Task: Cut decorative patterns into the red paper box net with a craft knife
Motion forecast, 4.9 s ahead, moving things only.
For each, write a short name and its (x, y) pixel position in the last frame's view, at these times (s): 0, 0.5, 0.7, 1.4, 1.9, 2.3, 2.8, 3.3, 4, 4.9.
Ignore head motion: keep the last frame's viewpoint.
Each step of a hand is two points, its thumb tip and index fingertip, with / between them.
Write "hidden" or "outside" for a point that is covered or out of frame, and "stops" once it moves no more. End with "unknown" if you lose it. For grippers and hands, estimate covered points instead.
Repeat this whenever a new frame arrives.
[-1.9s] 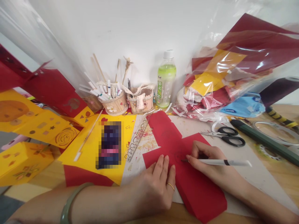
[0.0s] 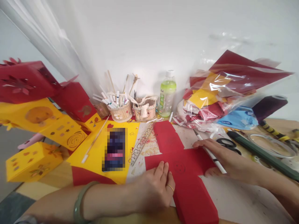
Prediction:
red cross-shaped paper box net: (180, 167) (177, 163) (177, 168) (175, 172) (176, 169) (176, 177) (178, 179) (176, 177) (180, 163) (174, 163)
white pen with black band: (210, 152) (209, 148) (209, 159) (218, 168) (226, 167) (212, 172) (215, 175) (211, 168) (220, 159) (214, 156)
left hand: (169, 186)/(171, 175) (167, 173)/(163, 173) unknown
right hand: (204, 170)/(193, 150) (202, 165)/(193, 143) (199, 171)/(193, 149) (204, 181)/(206, 163) (207, 179)/(209, 165) (205, 188)/(195, 165) (205, 189)/(197, 167) (202, 183)/(195, 161) (209, 167)/(202, 156) (202, 163)/(200, 150)

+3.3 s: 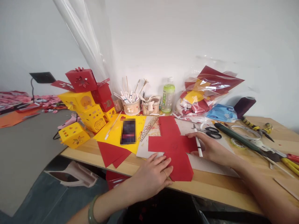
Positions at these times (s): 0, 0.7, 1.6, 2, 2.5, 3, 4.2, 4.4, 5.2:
red cross-shaped paper box net: (174, 144) (175, 136) (172, 138) (172, 138) (170, 137) (167, 135) stops
white pen with black band: (198, 141) (203, 134) (201, 136) (203, 139) (210, 139) (206, 149) (201, 148) (202, 148) (206, 148)
left hand: (174, 183)/(173, 170) (185, 192)/(177, 167) (193, 205)/(177, 162) (185, 196)/(182, 161) (191, 196)/(184, 163) (191, 197)/(184, 163) (191, 198)/(186, 166) stops
right hand: (191, 152)/(187, 138) (197, 142)/(192, 133) (193, 140)/(192, 132) (194, 137)/(194, 134) (195, 136)/(197, 146) (195, 143)/(196, 151) (179, 148)/(192, 153) (181, 149)/(193, 154) (182, 145)/(193, 149)

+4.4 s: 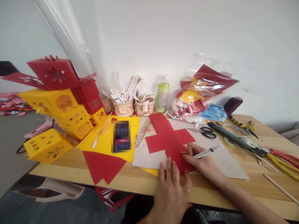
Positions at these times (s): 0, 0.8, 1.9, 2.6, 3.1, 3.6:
white pen with black band: (204, 152) (208, 152) (198, 147) stops
left hand: (193, 205)/(186, 171) (192, 203)/(186, 170) (192, 199)/(187, 170) stops
right hand: (181, 154)/(195, 159) (182, 149)/(194, 153) (176, 145)/(174, 142) (177, 145)/(174, 142) (177, 144)/(175, 144) (178, 144)/(179, 148)

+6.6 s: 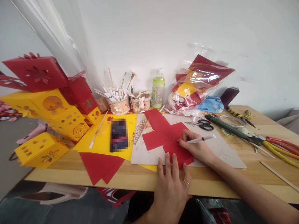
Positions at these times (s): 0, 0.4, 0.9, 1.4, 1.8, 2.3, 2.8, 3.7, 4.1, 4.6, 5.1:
white pen with black band: (197, 139) (196, 139) (209, 143) (205, 148) (205, 148) (207, 147) (207, 149) (205, 152) (208, 151) (212, 145) (196, 142)

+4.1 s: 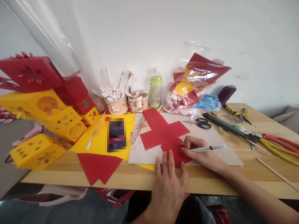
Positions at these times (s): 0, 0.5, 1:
white pen with black band: (205, 149) (209, 142) (193, 140)
right hand: (180, 147)/(192, 152) (183, 140)/(195, 148) (176, 141)/(184, 143)

